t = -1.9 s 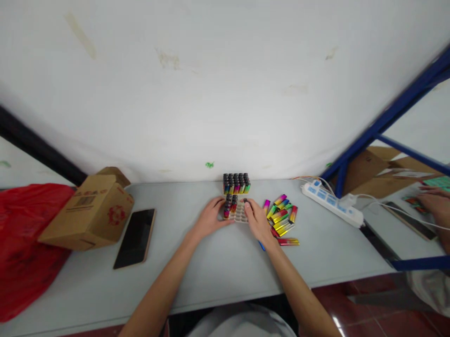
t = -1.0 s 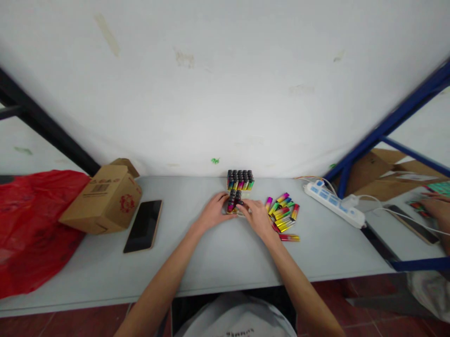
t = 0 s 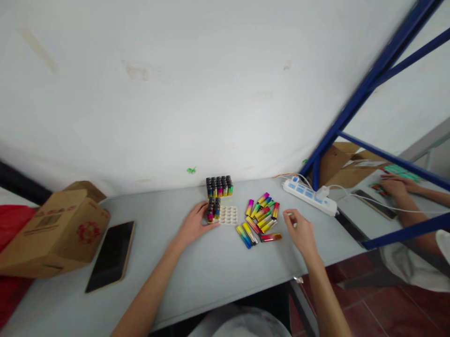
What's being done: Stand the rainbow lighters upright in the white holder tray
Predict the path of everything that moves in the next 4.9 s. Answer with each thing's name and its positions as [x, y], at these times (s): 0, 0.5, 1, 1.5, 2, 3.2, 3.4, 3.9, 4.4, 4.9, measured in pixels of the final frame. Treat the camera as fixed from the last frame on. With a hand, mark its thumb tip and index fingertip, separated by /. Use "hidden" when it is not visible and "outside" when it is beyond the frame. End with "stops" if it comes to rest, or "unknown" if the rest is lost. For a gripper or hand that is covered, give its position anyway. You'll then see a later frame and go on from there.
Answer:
silver and gold lighter: [269, 226] [269, 226] [269, 226] [276, 222] [273, 210] [234, 206] [233, 207] [233, 205] [226, 215] [217, 216]
right hand: [284, 213]/[282, 215] [267, 218]/[274, 215] [280, 213]/[279, 217] [272, 218]/[282, 218] [272, 204]/[273, 197] [227, 203]/[233, 214] [225, 203]/[231, 214] [226, 203]/[228, 209] [222, 211]/[226, 218] [217, 217]/[218, 218]

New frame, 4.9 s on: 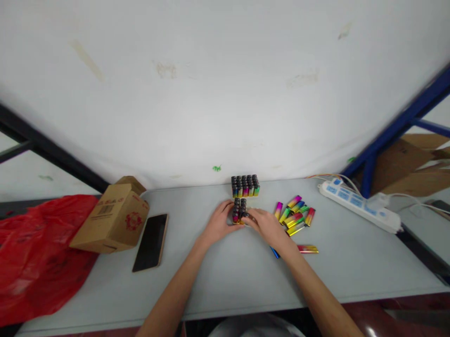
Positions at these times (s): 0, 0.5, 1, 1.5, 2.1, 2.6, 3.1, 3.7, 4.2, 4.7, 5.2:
magenta and gold lighter: [294, 201] [294, 201] [294, 201] [291, 190] [272, 192] [266, 204] [264, 207] [260, 205] [253, 203] stops
right hand: [243, 218]/[244, 219] [274, 200]/[275, 209] [300, 197]/[302, 199] [289, 190]/[287, 185] [267, 187]/[265, 192] [257, 199]/[263, 210] [256, 202]/[262, 212] [253, 203]/[256, 211] [252, 202]/[253, 208] [257, 199]/[256, 190] [296, 198]/[296, 199]

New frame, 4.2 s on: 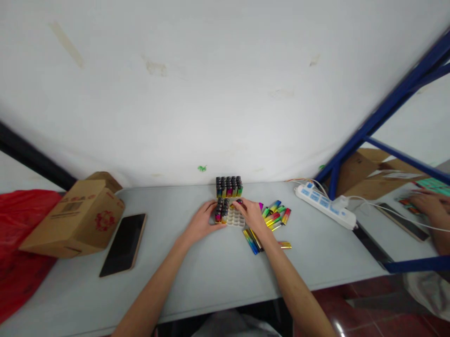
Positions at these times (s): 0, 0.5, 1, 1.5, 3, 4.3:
green and gold lighter: hidden [273, 208] [273, 208] [273, 208] [272, 194] [249, 208]
right hand: [234, 202]/[235, 208] [238, 199]/[238, 191] [274, 200]/[274, 200] [278, 200]/[281, 200] [276, 196]/[274, 194] [240, 204]/[247, 215]

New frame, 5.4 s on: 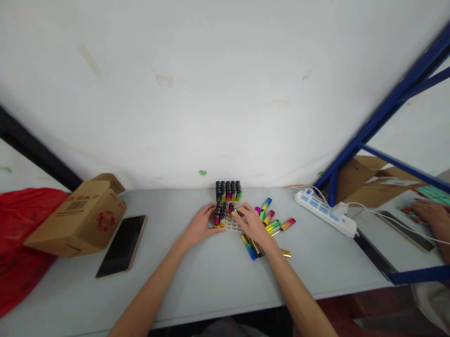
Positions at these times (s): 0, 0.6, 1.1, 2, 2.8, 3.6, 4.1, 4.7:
green and gold lighter: [240, 213] [231, 213] [230, 211] [230, 211] [230, 211] [230, 211] [230, 211] hidden
blue and gold lighter: [249, 247] [249, 247] [249, 243] [252, 210] [246, 210] [246, 210] [241, 212] [231, 214]
right hand: [233, 212]/[236, 220] [230, 213]/[235, 217] [249, 246]/[251, 244] [249, 199]/[245, 206] [239, 207]/[243, 218] [239, 205]/[239, 213] [236, 210]/[240, 219] [228, 216]/[235, 222]

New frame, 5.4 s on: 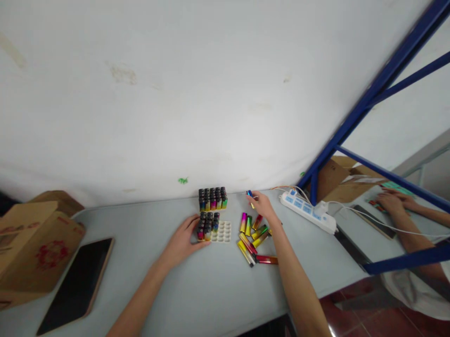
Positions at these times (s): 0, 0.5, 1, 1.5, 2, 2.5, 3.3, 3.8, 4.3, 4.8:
blue and gold lighter: [250, 198] [241, 213] [232, 222] [230, 225] [225, 222] [221, 227] [216, 229] stops
red and gold lighter: [257, 222] [257, 222] [257, 222] [257, 222] [257, 222] [257, 222] [257, 222] [258, 214] [258, 208] [238, 217]
right hand: [245, 196]/[246, 196] [232, 207]/[240, 220] [223, 216]/[229, 229] [221, 221]/[224, 229] [219, 223]/[225, 231] [216, 229]/[221, 235] [211, 235]/[218, 238] [242, 208]/[245, 215] [250, 207]/[253, 207] [229, 213]/[235, 227]

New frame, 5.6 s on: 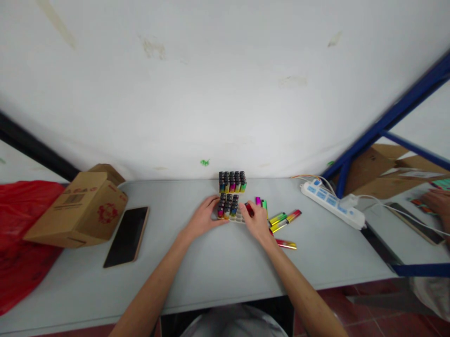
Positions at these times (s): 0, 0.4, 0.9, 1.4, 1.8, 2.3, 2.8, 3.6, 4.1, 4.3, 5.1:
red and gold lighter: [250, 209] [249, 209] [244, 210] [236, 212] stops
green and gold lighter: [264, 205] [264, 205] [264, 205] [264, 205] [264, 205] [262, 209] [267, 203] [259, 210] [259, 211] [255, 209] [245, 204]
right hand: [240, 203]/[247, 216] [241, 206]/[246, 215] [239, 211]/[242, 217] [234, 216]/[238, 221] [245, 205]/[248, 212] [262, 204]/[263, 198] [267, 196]/[264, 196] [251, 204]/[255, 214] [249, 207]/[254, 216] [246, 205]/[249, 212] [243, 204]/[244, 208]

